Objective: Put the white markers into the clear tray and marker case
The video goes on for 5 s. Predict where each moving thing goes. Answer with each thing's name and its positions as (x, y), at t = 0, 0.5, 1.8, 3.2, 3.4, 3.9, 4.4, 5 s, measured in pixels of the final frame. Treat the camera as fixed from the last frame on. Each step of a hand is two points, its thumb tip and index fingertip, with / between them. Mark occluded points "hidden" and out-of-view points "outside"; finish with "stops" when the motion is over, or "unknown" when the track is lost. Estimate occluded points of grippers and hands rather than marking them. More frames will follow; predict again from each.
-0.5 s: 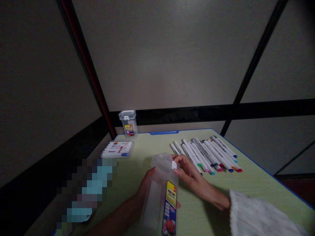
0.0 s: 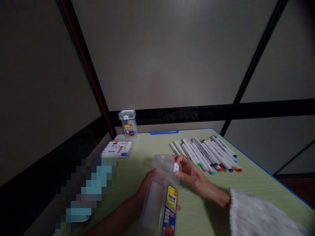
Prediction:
clear marker case with hinged lid: (162, 199) (159, 196) (155, 200) (155, 204) (155, 205) (154, 205) (152, 214) (156, 180)
left hand: (157, 169)/(172, 177) (155, 165)/(171, 175) (155, 164)/(178, 182) (154, 165)/(177, 170) (154, 165)/(180, 178) (155, 166)/(183, 186) (159, 170)/(183, 188) (145, 158)/(172, 167)
right hand: (176, 173)/(178, 167) (176, 171)/(178, 172) (179, 173)/(169, 162) (183, 158)/(172, 162) (183, 158)/(172, 162) (182, 155)/(174, 156) (176, 161)/(175, 154) (189, 153)/(189, 147)

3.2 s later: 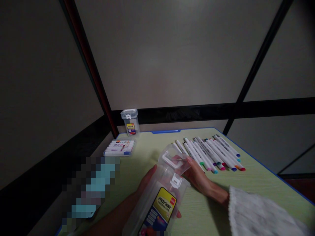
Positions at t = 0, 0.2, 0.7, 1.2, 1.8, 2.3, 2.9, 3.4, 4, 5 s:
clear marker case with hinged lid: (158, 202) (159, 202) (157, 202) (156, 211) (159, 178) (157, 165) (152, 152) stops
left hand: (157, 163)/(181, 169) (157, 164)/(183, 176) (158, 165)/(186, 184) (162, 169)/(186, 186) (149, 156)/(175, 165) (144, 155)/(162, 154) (145, 155)/(156, 147) (150, 159)/(156, 148) (148, 160)/(154, 150) (148, 159)/(153, 153)
right hand: (186, 157)/(175, 161) (187, 157)/(175, 161) (185, 154)/(177, 155) (179, 160)/(178, 153) (191, 152)/(192, 146) (192, 152)/(193, 144) (187, 159)/(189, 142) (187, 161)/(189, 149) (184, 165)/(186, 159) (181, 164)/(180, 172)

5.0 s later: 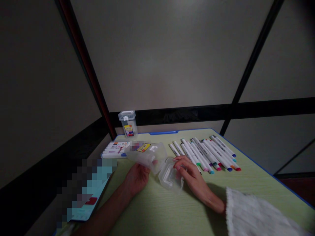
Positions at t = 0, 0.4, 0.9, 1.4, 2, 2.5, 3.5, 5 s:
clear marker case with hinged lid: (147, 155) (148, 154) (150, 153) (149, 151) (149, 151) (148, 152) (148, 151) (145, 148)
right hand: (177, 165)/(176, 174) (177, 164)/(177, 173) (177, 164)/(176, 172) (172, 169)/(171, 174) (168, 183)/(167, 183) (168, 181)/(167, 185) (170, 183)/(164, 178) (170, 186)/(162, 179)

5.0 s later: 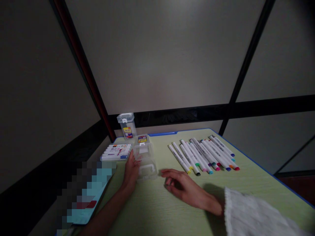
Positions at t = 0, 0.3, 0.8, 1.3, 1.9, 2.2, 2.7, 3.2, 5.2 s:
white marker with pale yellow ends: (179, 158) (179, 158) (179, 158) (179, 158) (177, 157) (177, 159) (173, 161) (171, 163) (172, 164)
left hand: (142, 162)/(136, 148) (142, 163)/(139, 148) (144, 162)/(138, 148) (144, 163)/(141, 150) (144, 163)/(142, 150) (144, 163)/(141, 149) (143, 163)/(134, 148) (141, 164)/(133, 148) unknown
right hand: (169, 187)/(161, 180) (169, 187)/(161, 183) (170, 188)/(161, 184) (175, 175)/(169, 171) (175, 175)/(168, 173) (175, 175)/(169, 175) (179, 175)/(170, 176) (183, 177)/(171, 175) (181, 177)/(170, 176)

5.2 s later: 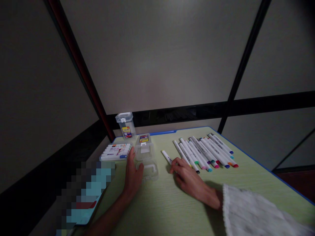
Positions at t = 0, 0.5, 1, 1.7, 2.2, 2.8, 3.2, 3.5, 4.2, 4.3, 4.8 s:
white marker with pale yellow ends: (171, 163) (170, 165) (167, 167) (171, 160) (167, 157) (166, 158) (166, 158) stops
right hand: (181, 176)/(170, 174) (181, 177)/(168, 170) (181, 177)/(166, 171) (179, 172)/(168, 166) (177, 171)/(168, 170) (174, 171)/(167, 170) (173, 170)/(167, 171) (173, 171)/(167, 172) (173, 172)/(166, 173) stops

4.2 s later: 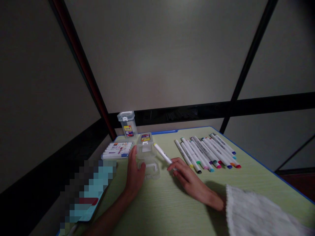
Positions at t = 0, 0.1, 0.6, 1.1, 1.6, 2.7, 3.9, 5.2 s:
white marker with pale yellow ends: (166, 158) (167, 159) (166, 159) (167, 158) (163, 164) (168, 167) (169, 170) (169, 171)
left hand: (143, 163)/(136, 146) (143, 163)/(136, 146) (142, 163)/(136, 147) (142, 163)/(136, 146) (144, 163)/(140, 148) (151, 170)/(153, 167) (160, 181)/(162, 173) (161, 183)/(163, 175)
right hand: (175, 171)/(168, 172) (175, 172)/(168, 173) (174, 172)/(168, 174) (174, 171)/(168, 172) (173, 173)/(171, 176) (175, 165)/(177, 164) (179, 159)/(178, 157) (179, 160)/(178, 158)

